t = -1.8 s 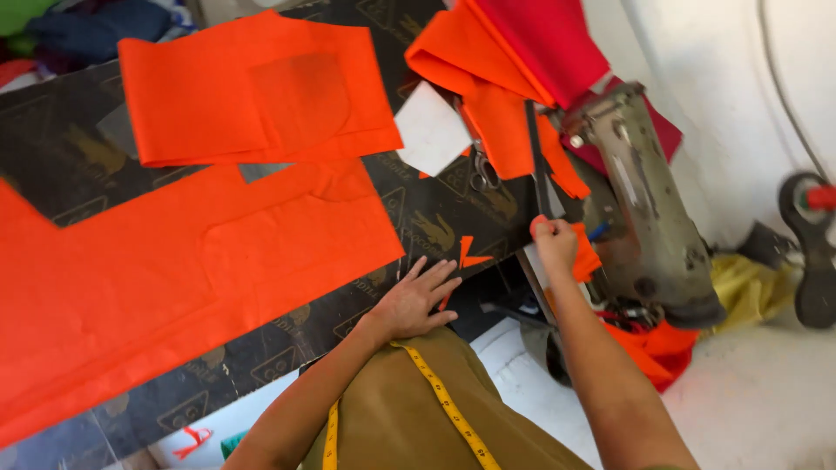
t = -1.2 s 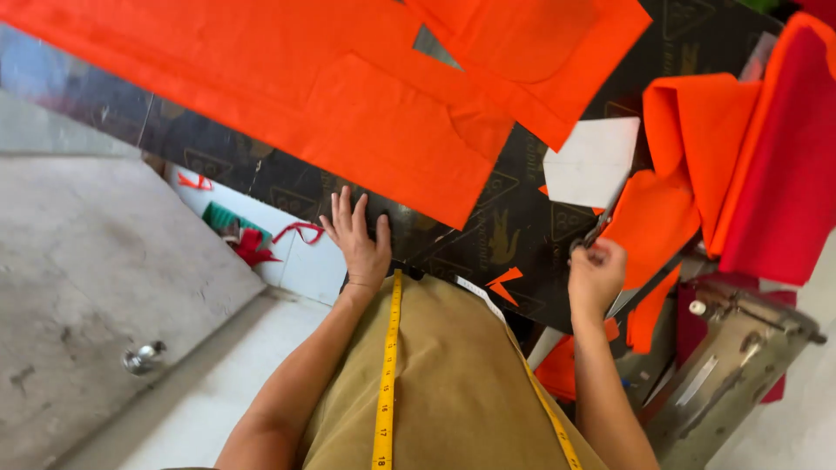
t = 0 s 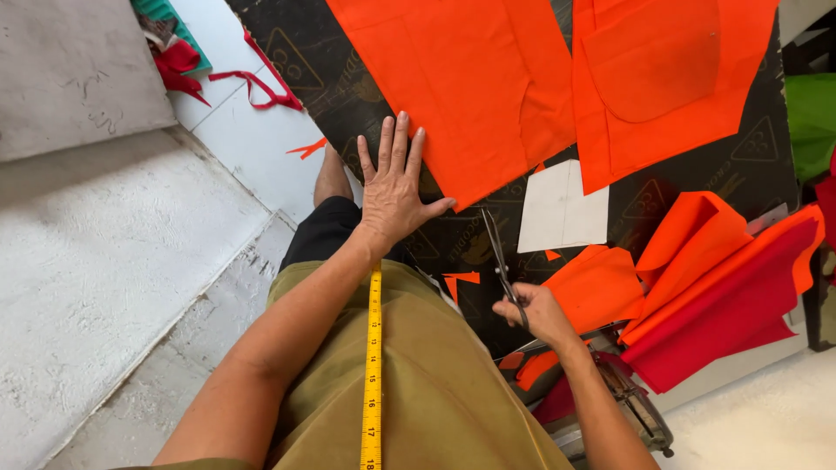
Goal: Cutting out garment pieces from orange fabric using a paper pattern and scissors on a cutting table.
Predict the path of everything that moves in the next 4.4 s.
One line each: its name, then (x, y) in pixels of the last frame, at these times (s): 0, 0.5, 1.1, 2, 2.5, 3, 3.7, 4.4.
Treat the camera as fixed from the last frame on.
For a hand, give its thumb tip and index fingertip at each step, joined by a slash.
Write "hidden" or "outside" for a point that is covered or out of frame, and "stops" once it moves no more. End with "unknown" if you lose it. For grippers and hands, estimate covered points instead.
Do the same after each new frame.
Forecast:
metal tailor's scissors: (504, 274) (494, 238) (489, 223) (480, 195) (472, 171) (464, 148) (452, 118) (439, 96)
left hand: (455, 204)/(424, 129) (459, 201)/(427, 127) (458, 202)/(428, 127) (456, 201)/(428, 126) (454, 201)/(427, 126) (450, 185)/(421, 117) (420, 98)/(390, 32) (418, 103)/(390, 36)
right hand: (491, 308)/(504, 314) (478, 273)/(497, 273) (470, 258)/(493, 265) (458, 226)/(483, 241) (447, 201)/(476, 216) (442, 180)/(471, 196) (427, 153)/(467, 165) (416, 129)/(449, 146)

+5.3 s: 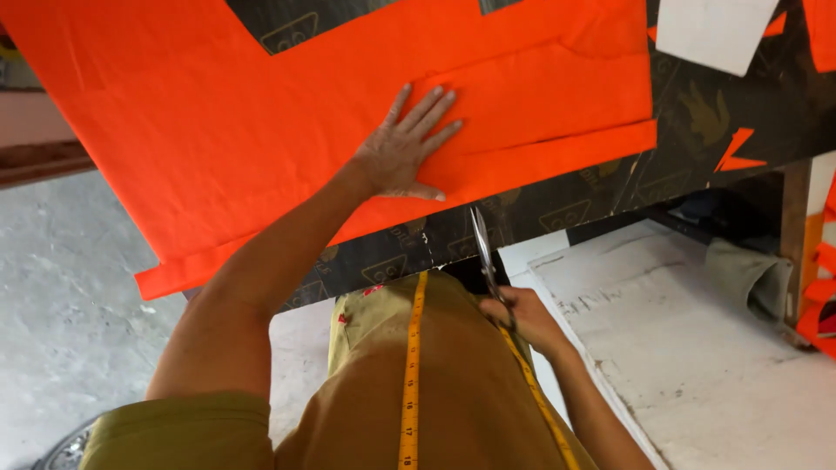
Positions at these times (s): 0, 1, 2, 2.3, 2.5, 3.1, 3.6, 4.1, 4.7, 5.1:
metal tailor's scissors: (490, 272) (461, 229) (540, 221) (551, 164) (542, 149) (531, 146) (628, 226) (662, 262) (548, 284) (534, 274)
tapered orange fabric strip: (555, 157) (555, 157) (555, 157) (555, 157) (555, 157) (555, 157) (555, 157) (576, 148) (620, 139) (605, 148)
left hand: (448, 201)/(466, 121) (449, 206)/(469, 122) (473, 182)/(466, 115) (473, 188)/(465, 111) (475, 188)/(466, 109) (476, 189)/(468, 108) (466, 137)/(449, 86) (599, 159)/(638, 135) (620, 173)/(644, 141) (610, 182)/(630, 140)
right hand: (482, 303)/(487, 313) (435, 254)/(463, 278) (534, 267)/(564, 266) (567, 202)/(609, 177) (568, 185)/(608, 140) (561, 178)/(596, 129) (625, 264)/(653, 270) (645, 286)/(650, 309) (537, 309)/(522, 318) (537, 302)/(503, 305)

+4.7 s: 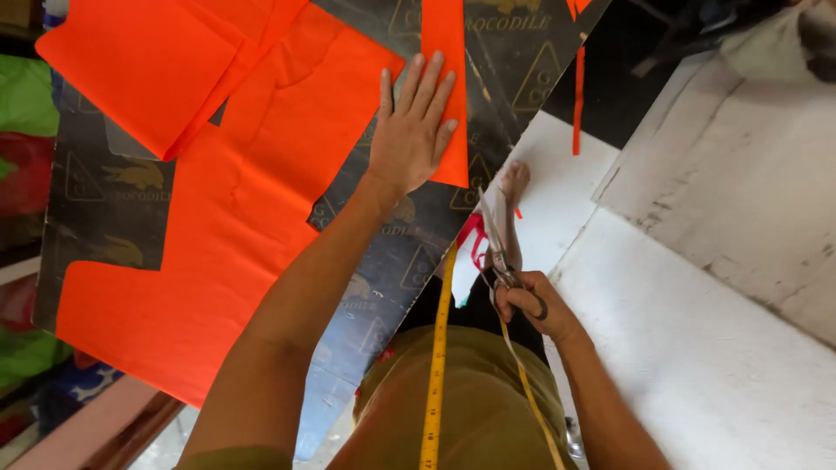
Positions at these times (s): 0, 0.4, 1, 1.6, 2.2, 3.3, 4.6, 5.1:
metal tailor's scissors: (500, 261) (485, 260) (486, 236) (474, 226) (476, 226) (481, 227) (478, 194) (533, 105)
tapered orange fabric strip: (445, 85) (446, 101) (435, 111) (433, 114) (436, 132) (450, 154) (462, 194) (458, 176)
left hand: (457, 119)/(454, 72) (463, 132)/(450, 80) (455, 145)/(439, 99) (454, 161)/(439, 117) (463, 187)/(449, 142) (452, 119)/(445, 74) (461, 175)/(457, 132) (459, 170)/(453, 126)
right hand: (503, 296)/(502, 312) (495, 290)/(482, 308) (522, 247)/(488, 272) (509, 233)/(473, 264) (507, 238)/(479, 268) (490, 236)/(482, 262) (490, 206)/(478, 234) (508, 138)/(520, 178)

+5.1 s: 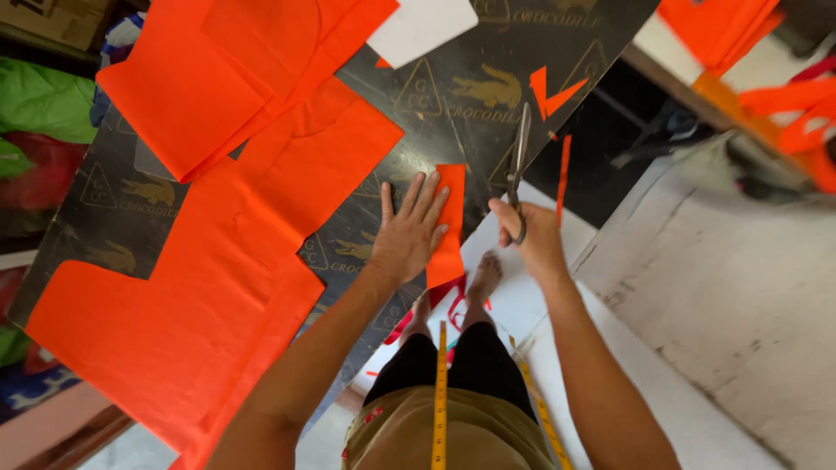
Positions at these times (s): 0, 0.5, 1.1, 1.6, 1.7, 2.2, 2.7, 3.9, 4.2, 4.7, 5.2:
metal tailor's scissors: (515, 179) (528, 76) (523, 57) (523, 57) (523, 57) (523, 57) (523, 57) (570, 115) (553, 177) (517, 144) (515, 140)
tapered orange fabric strip: (447, 228) (440, 197) (416, 179) (417, 175) (416, 170) (416, 170) (420, 164) (426, 190) stops
left hand: (447, 224)/(447, 186) (435, 187)/(395, 149) (379, 238)/(345, 225) (369, 220)/(352, 225) (370, 219)/(356, 221) (354, 217)/(337, 208) (352, 215)/(330, 204) (452, 139)/(454, 127) stops
right hand: (492, 202)/(499, 238) (515, 121)/(527, 99) (453, 121)/(460, 85) (456, 118)/(460, 88) (456, 117)/(460, 91) (460, 116)/(465, 97) (458, 108)/(463, 95) (583, 148)/(584, 147) (564, 212)/(593, 206) (519, 185)/(549, 179) (518, 180)/(551, 175)

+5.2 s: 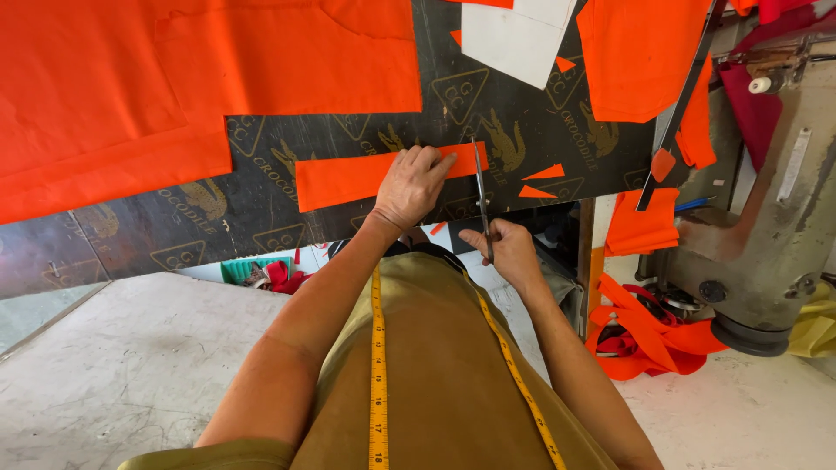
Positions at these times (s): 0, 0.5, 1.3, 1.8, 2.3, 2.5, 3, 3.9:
metal tailor's scissors: (482, 204) (546, 150) stops
tapered orange fabric strip: (388, 174) (387, 175) (418, 170) (657, 51) (639, 77) stops
orange fabric piece with curved notch: (281, 60) (281, 60) (281, 60) (281, 60) (281, 60) (281, 60) (293, 133) (291, 135)
left hand: (445, 170)/(453, 158) (376, 173)/(372, 147) (398, 137)/(406, 121) outside (317, 149)/(279, 117) (320, 189)/(289, 159) (213, 136)/(204, 116) (237, 133)/(224, 104)
right hand: (461, 235)/(482, 249) (525, 186)/(540, 175) (458, 188)/(450, 182) (666, 126)/(692, 106) (448, 143)/(455, 109) (390, 141)/(405, 90) (367, 159)/(378, 104) (535, 181)/(554, 162)

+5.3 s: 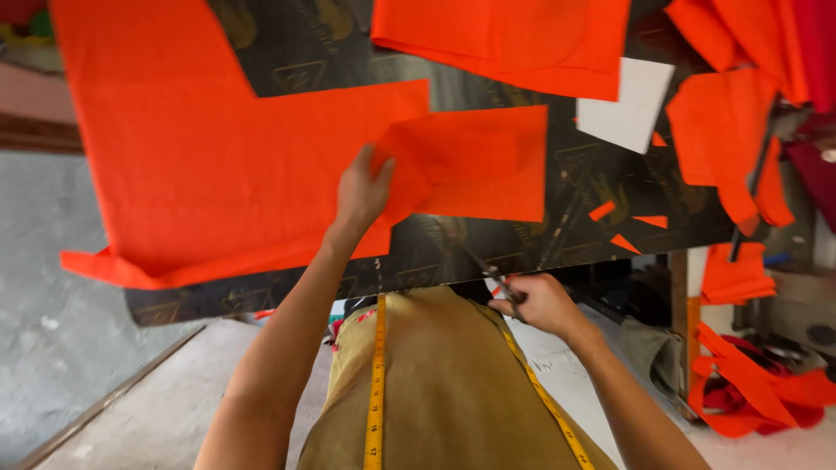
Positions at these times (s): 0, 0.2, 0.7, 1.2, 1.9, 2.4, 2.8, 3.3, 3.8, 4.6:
metal tailor's scissors: (498, 279) (587, 265) (670, 197) stops
large orange fabric sheet: (242, 170) (247, 163) (256, 143) stops
orange fabric piece with curved notch: (451, 167) (453, 126) (491, 115) (508, 231) (516, 210) (496, 224) (503, 232) (483, 252) (521, 194) (504, 210)
left hand: (399, 157)/(383, 139) (380, 165)/(380, 152) (504, 192)/(506, 179) (512, 288)/(488, 275) (500, 225)/(500, 216) (478, 268)/(461, 231) (475, 271)/(454, 234) (424, 288)/(432, 278) (446, 199)/(456, 192) (434, 228)/(423, 233)
right hand: (492, 306)/(521, 305) (566, 293)/(585, 308) (644, 224)/(661, 216) (547, 212)/(539, 191) (524, 278)/(523, 249) (551, 255)/(540, 225) (602, 261)/(611, 245) (535, 274)/(528, 251) (607, 189)/(606, 189) (575, 210)/(583, 216)

